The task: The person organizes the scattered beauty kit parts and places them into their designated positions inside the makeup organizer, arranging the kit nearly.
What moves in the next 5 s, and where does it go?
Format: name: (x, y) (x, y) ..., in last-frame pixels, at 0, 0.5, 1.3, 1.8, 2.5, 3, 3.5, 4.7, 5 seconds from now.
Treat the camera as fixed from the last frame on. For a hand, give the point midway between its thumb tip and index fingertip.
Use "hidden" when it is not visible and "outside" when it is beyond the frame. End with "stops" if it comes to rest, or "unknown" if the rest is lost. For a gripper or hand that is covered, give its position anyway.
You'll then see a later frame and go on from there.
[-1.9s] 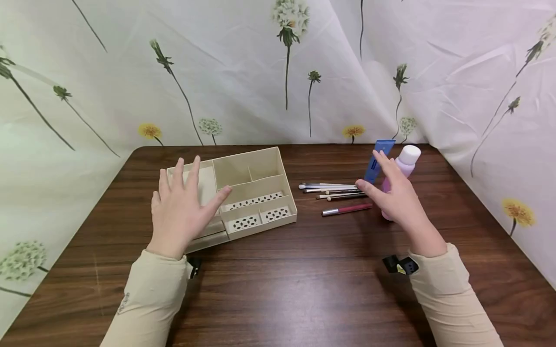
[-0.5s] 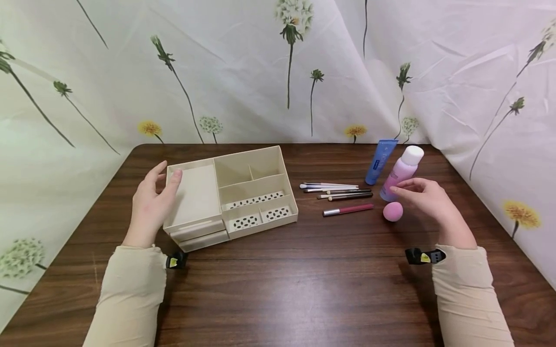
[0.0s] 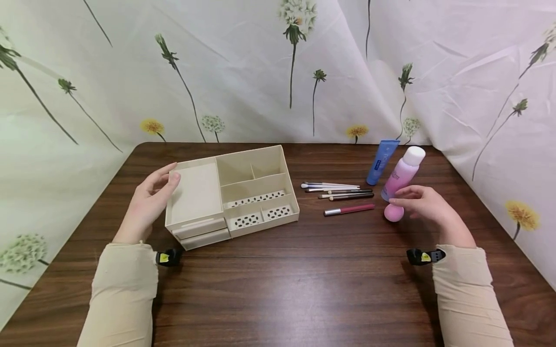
pink makeup sponge: (394, 212) (393, 212) (394, 211) (391, 209) (374, 202) (360, 197) (349, 192) (307, 191) (295, 191)
right hand: (381, 197) (378, 201) (379, 209) (375, 206) (359, 197) (348, 193) (336, 188) (293, 188) (281, 189)

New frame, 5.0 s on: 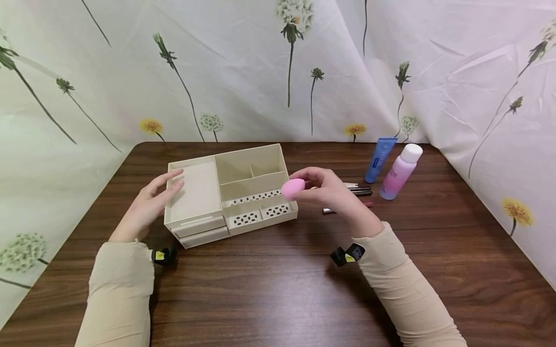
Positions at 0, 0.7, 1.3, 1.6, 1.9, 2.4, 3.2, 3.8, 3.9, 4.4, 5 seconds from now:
pink makeup sponge: (293, 189) (269, 193) (258, 196) (256, 199) (253, 206) (251, 210) (250, 213) (237, 216) stops
right hand: (279, 188) (255, 193) (245, 195) (242, 198) (240, 205) (239, 210) (237, 212) (236, 213) (236, 213) (242, 205) (252, 193)

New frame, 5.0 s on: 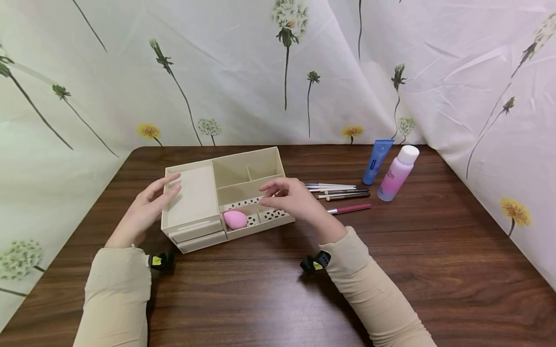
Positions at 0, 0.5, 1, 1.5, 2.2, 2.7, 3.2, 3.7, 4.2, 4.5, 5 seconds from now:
red makeup pencil with silver cap: (347, 209) (347, 209) (347, 209) (347, 209) (347, 209) (347, 209) (336, 211) (336, 215) (339, 215) (337, 214) (336, 206)
right hand: (249, 197) (263, 199) (282, 202) (305, 194) (328, 192) (331, 200) (329, 204) (330, 209) (334, 212) (333, 214) (330, 207)

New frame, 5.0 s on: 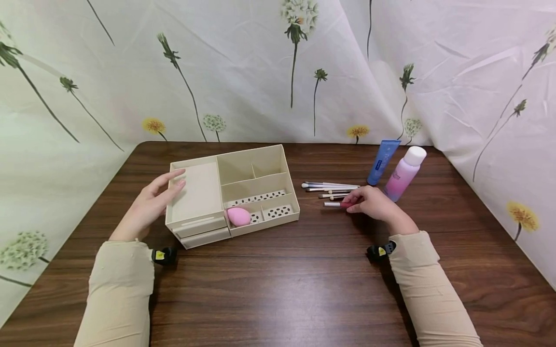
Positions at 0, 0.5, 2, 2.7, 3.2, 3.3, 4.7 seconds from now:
red makeup pencil with silver cap: (347, 204) (341, 197) (302, 191) (279, 188) (266, 188) (263, 189) (256, 193)
right hand: (334, 207) (327, 201) (288, 194) (266, 191) (252, 191) (250, 191) (243, 194)

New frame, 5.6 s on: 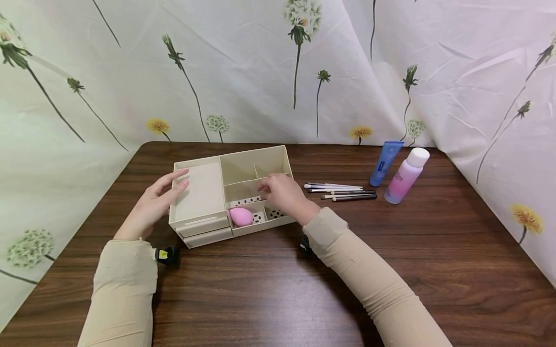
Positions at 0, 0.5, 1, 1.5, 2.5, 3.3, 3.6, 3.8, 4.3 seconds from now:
blue cosmetic tube: (386, 162) (386, 162) (386, 162) (386, 162) (386, 162) (386, 162) (384, 153) (382, 154) (363, 159)
right hand: (249, 193) (248, 185) (258, 173) (285, 158) (362, 133) (375, 140) (375, 144) (373, 145) (352, 156)

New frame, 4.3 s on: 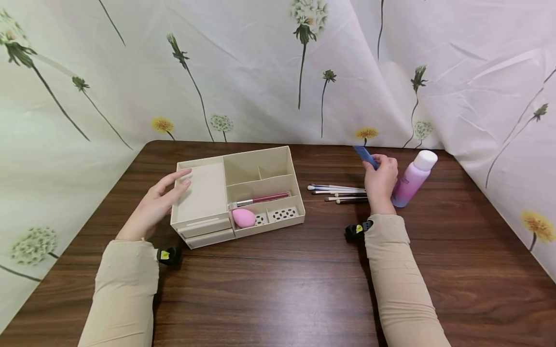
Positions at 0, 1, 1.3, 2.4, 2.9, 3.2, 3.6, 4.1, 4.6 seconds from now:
blue cosmetic tube: (370, 162) (372, 154) (370, 152) (352, 140) (341, 141) (334, 139) (324, 135) (298, 137) (276, 144)
right hand: (357, 158) (364, 149) (362, 146) (346, 136) (337, 137) (331, 136) (321, 131) (293, 133) (270, 141)

